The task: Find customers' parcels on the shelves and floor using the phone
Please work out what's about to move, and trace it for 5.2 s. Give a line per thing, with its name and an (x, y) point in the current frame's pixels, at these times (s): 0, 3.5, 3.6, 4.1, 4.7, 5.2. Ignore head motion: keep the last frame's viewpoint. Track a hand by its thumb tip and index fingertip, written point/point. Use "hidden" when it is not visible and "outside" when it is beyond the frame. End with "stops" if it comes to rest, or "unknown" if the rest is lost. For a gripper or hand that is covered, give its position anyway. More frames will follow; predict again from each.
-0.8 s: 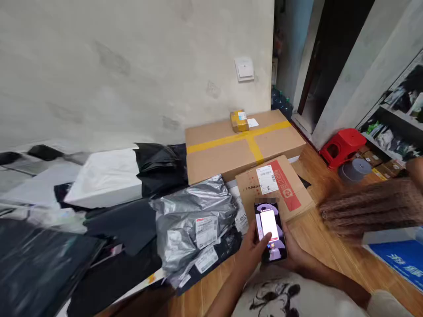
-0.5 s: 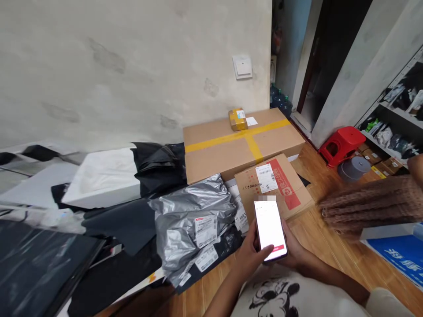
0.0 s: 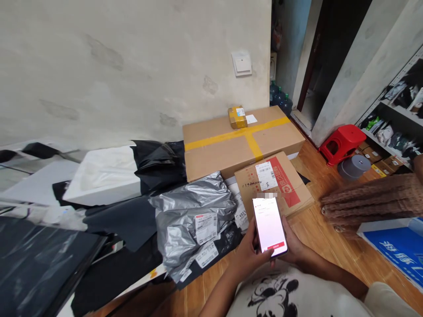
smartphone: (270, 225) (270, 231) (270, 233) (265, 235) stops
right hand: (279, 214)/(254, 236) (275, 264)/(267, 214) (276, 260)/(267, 213) (277, 241)/(261, 219) (280, 232)/(263, 215) (280, 231)/(261, 215)

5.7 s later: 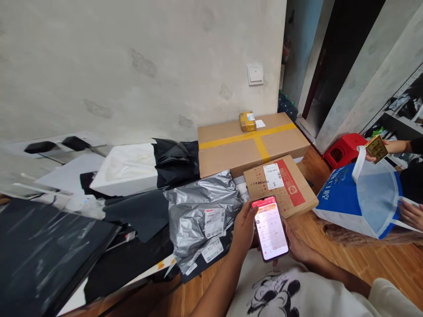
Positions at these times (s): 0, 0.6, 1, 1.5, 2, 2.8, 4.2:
left hand: (260, 205)/(261, 202) (266, 228)/(270, 210) (268, 251)/(260, 212) (263, 250)/(250, 215) (264, 251)/(249, 216) (265, 238)/(255, 215) (263, 252)/(255, 215)
right hand: (285, 224)/(264, 215) (286, 222)/(270, 210) (279, 222)/(267, 209) (268, 236)/(263, 213) (269, 237)/(264, 217) (273, 238)/(263, 218) (280, 218)/(273, 197)

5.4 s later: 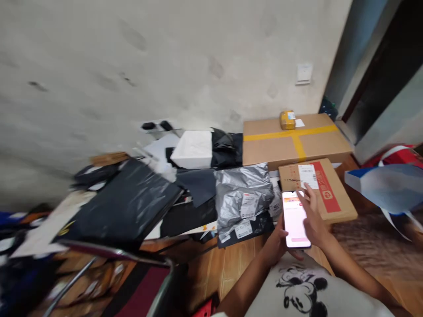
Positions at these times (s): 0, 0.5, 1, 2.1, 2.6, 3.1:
smartphone: (296, 219) (188, 221) (203, 204) (203, 204) hidden hidden
flat cardboard box with red print: (316, 189) (316, 189) (307, 195) (312, 206) (324, 200) (333, 198)
left hand: (288, 237)/(291, 208) (190, 224)/(191, 218) (255, 197)/(252, 189) (283, 204)/(289, 205) (289, 193)/(296, 198) (297, 191)/(296, 186)
right hand: (302, 220)/(294, 192) (308, 208)/(307, 200) (344, 201)/(335, 205) (360, 220)/(344, 208) (388, 228)/(359, 210) (405, 235)/(369, 209)

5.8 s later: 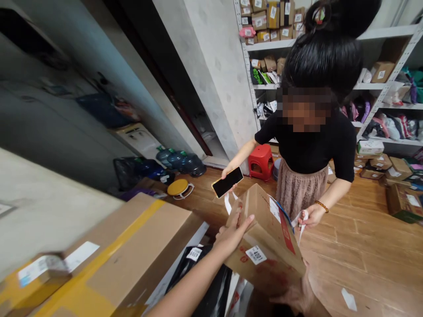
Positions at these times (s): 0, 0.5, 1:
flat cardboard box with red print: (264, 244) (277, 253) (291, 239)
left hand: (249, 216)/(236, 215) (266, 204)/(265, 221) (283, 225)/(278, 219)

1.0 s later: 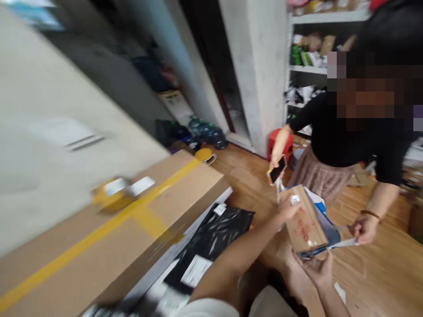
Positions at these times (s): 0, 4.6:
left hand: (300, 206)/(294, 200) (277, 247)/(266, 244)

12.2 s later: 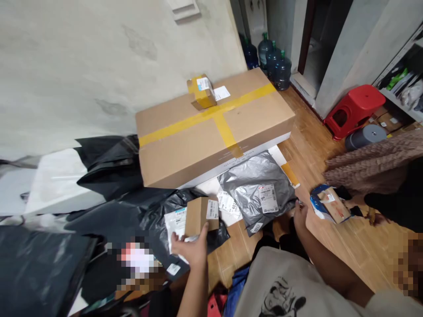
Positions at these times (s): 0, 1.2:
small brown cardboard box: (202, 216) (248, 221)
left hand: (208, 222)/(177, 231) (230, 220)/(240, 216)

